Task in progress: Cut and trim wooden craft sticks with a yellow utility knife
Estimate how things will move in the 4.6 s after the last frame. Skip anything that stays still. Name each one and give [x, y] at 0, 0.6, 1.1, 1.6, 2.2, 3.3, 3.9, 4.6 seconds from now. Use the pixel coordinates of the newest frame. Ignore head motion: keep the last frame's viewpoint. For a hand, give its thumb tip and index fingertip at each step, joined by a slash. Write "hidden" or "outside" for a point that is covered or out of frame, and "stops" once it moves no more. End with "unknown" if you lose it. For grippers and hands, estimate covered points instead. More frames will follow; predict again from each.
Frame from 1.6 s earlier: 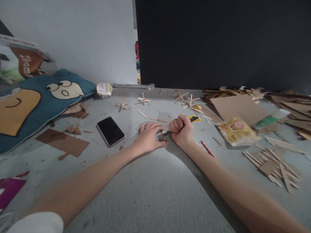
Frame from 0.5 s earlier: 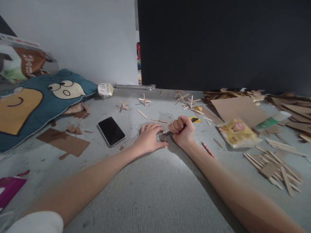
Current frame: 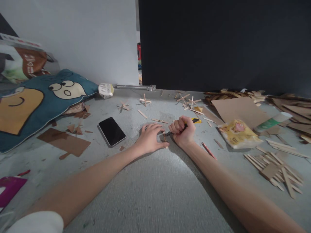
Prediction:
yellow utility knife: [184, 126] [184, 127] [184, 124] [183, 122] [182, 125] [184, 126] [186, 119] [190, 146]
wooden craft stick: [164, 137] [164, 137] [165, 136] [164, 136] [163, 134] [161, 132] [159, 129] [162, 124]
left hand: [169, 145]/[166, 133] [169, 145]/[166, 132] [169, 146]/[166, 134] [169, 146]/[166, 137] [170, 144]/[165, 135] [156, 137]/[158, 137] [150, 137]/[156, 136] [162, 128]/[161, 134]
right hand: [180, 117]/[186, 129] [179, 118]/[185, 130] [172, 119]/[180, 131] [169, 120]/[179, 130] [168, 119]/[178, 129] [188, 116]/[176, 121] [178, 112]/[173, 113] [176, 134]/[178, 131]

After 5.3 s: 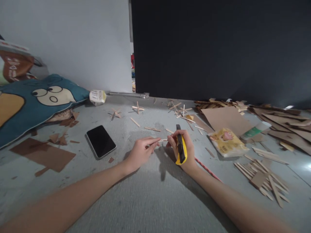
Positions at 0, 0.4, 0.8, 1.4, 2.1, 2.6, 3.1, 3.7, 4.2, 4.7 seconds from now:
yellow utility knife: [181, 146] [182, 146] [181, 152] [178, 158] [178, 154] [176, 156] [182, 144] [185, 149] [177, 158] [179, 151]
wooden craft stick: [160, 140] [159, 141] [160, 142] [156, 134] [157, 135] stops
left hand: [158, 142]/[163, 140] [161, 144]/[162, 139] [161, 144]/[162, 149] [157, 137]/[157, 143] [157, 138]/[158, 143] [155, 139]/[156, 146] [155, 140]/[156, 146] [157, 140]/[158, 145] [154, 140]/[155, 146] [154, 141]/[155, 146]
right hand: [169, 136]/[174, 138] [169, 137]/[175, 137] [169, 141]/[171, 141] [166, 151]/[162, 142] [166, 147]/[160, 140] [165, 147]/[156, 142] [169, 137]/[163, 137] [171, 139]/[164, 138] [166, 148]/[157, 141] [165, 141]/[159, 140]

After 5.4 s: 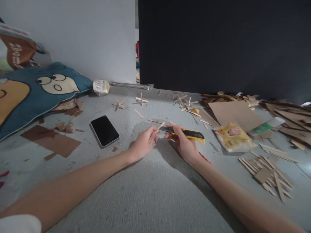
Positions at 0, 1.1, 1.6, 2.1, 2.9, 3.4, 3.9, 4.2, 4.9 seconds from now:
yellow utility knife: [185, 133] [186, 144] [180, 149] [186, 138] [187, 141] [183, 144] [182, 144] [183, 142] [183, 141]
left hand: [157, 131]/[157, 138] [159, 131]/[160, 135] [156, 133]/[158, 137] [158, 132]/[158, 137] [159, 131]/[162, 128] [165, 136]/[160, 124] [165, 135]/[160, 125] [162, 131]/[160, 125] [159, 130]/[161, 127]
right hand: [174, 126]/[168, 127] [173, 134]/[167, 131] [168, 137]/[161, 133] [174, 129]/[166, 129] [174, 130]/[166, 130] [171, 134]/[164, 132] [170, 133]/[163, 133] [171, 132]/[164, 132] [171, 131]/[164, 131]

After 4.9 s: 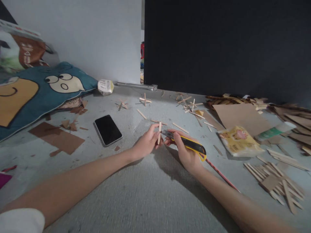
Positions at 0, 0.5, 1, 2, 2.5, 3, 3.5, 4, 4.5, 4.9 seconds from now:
yellow utility knife: [186, 142] [187, 142] [187, 141] [187, 147] [173, 149] [172, 149] [171, 149] [169, 149] [170, 152] [171, 151]
wooden craft stick: [159, 133] [160, 132] [159, 132] [161, 132] [166, 132] [166, 132] [165, 132] [166, 133] [170, 135] [168, 133]
left hand: [162, 131]/[164, 128] [163, 130]/[164, 128] [163, 130]/[164, 129] [162, 132]/[164, 129] [164, 140]/[169, 131] [164, 141]/[168, 132] [166, 141]/[168, 132] [164, 142]/[168, 132] [165, 151]/[172, 135] [163, 146]/[170, 130]
right hand: [174, 132]/[167, 132] [175, 132]/[168, 131] [175, 132]/[168, 132] [181, 134]/[174, 132] [167, 139]/[164, 137] [165, 140]/[165, 140] [164, 142]/[165, 140] [167, 141]/[166, 142] [169, 144]/[170, 148] [168, 144]/[169, 149]

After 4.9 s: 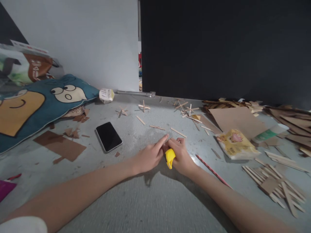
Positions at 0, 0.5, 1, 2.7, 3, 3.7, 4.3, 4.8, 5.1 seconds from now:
yellow utility knife: [170, 156] [170, 157] [174, 157] [174, 160] [177, 159] [180, 158] [182, 152] [181, 155] [181, 158]
wooden craft stick: [167, 138] [162, 136] [158, 133] stops
left hand: [162, 151]/[168, 135] [164, 147]/[164, 131] [163, 136]/[159, 134] [162, 140]/[159, 140] [162, 140]/[161, 140] [164, 138]/[161, 139] [163, 138]/[159, 136] [161, 143]/[160, 139] [164, 141]/[159, 139]
right hand: [167, 149]/[168, 154] [163, 149]/[166, 156] [166, 144]/[167, 149] [166, 151]/[161, 144] [165, 149]/[164, 143] [166, 147]/[166, 143] [167, 143]/[167, 140] unknown

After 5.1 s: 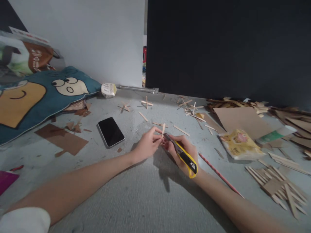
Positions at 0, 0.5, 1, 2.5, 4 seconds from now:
yellow utility knife: [184, 155] [186, 146] [187, 148] [180, 149] [183, 154]
right hand: [168, 144]/[169, 140] [172, 138]/[171, 135] [173, 137]/[175, 133] [167, 139]/[170, 140] [172, 143]/[165, 137]

